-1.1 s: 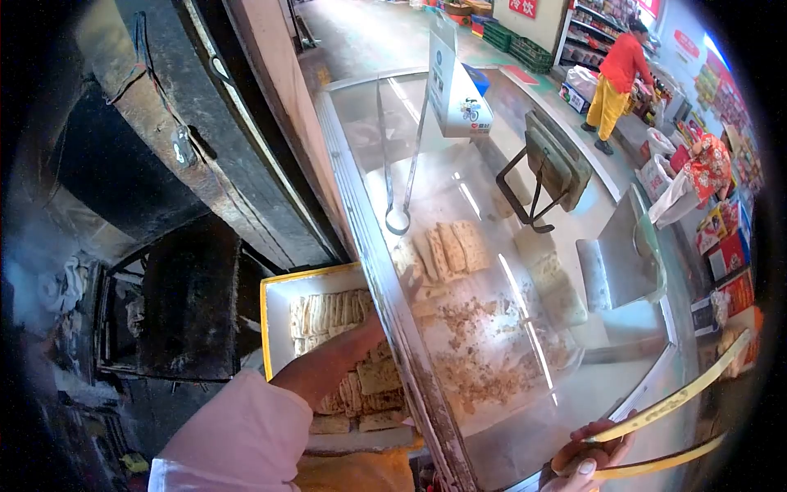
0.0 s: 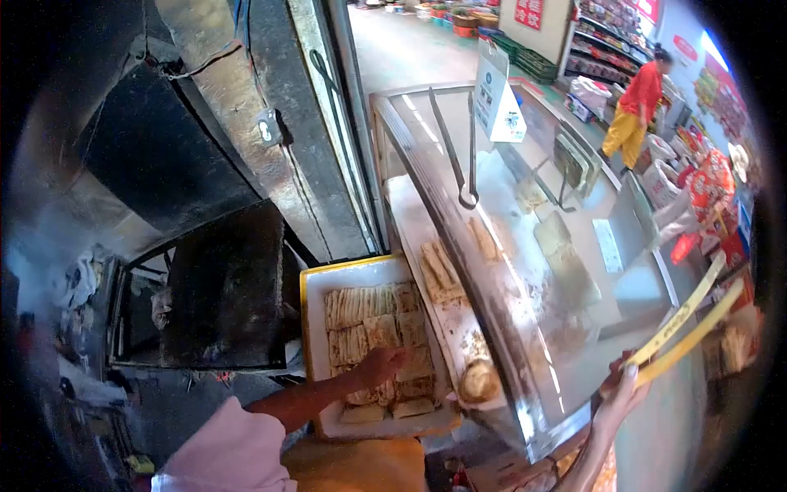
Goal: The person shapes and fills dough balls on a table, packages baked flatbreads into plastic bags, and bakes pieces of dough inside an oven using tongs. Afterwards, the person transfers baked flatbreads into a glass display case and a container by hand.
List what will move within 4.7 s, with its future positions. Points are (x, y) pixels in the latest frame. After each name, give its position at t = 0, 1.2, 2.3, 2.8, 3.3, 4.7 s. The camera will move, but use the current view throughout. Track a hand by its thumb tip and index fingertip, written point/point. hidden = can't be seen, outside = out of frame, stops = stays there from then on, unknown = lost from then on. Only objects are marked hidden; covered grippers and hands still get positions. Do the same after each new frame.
bamboo tongs: (674, 335) outside outside outside hidden hidden
left hand: (404, 360)/(406, 361) (238, 418)/(239, 418) (141, 468)/(156, 474) (119, 449)/(130, 453) unknown
right hand: (635, 366)/(647, 348) outside outside outside outside unknown

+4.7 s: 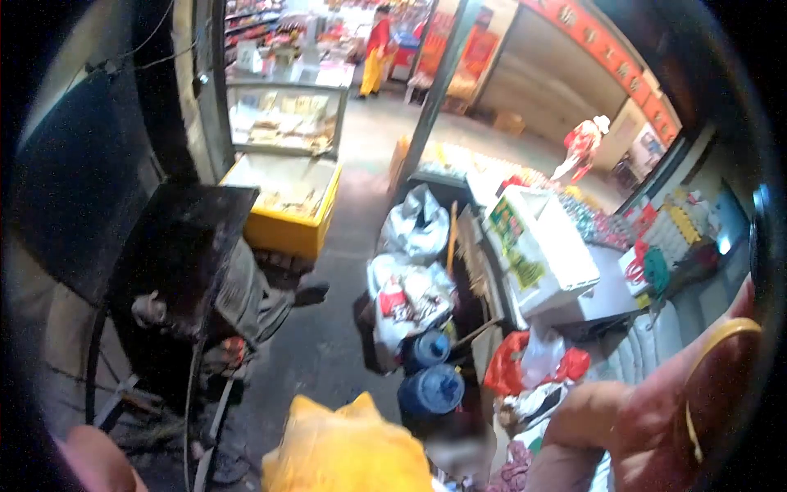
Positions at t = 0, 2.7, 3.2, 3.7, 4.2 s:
bamboo tongs: (719, 375) hidden (395, 335) (390, 331) (384, 326)

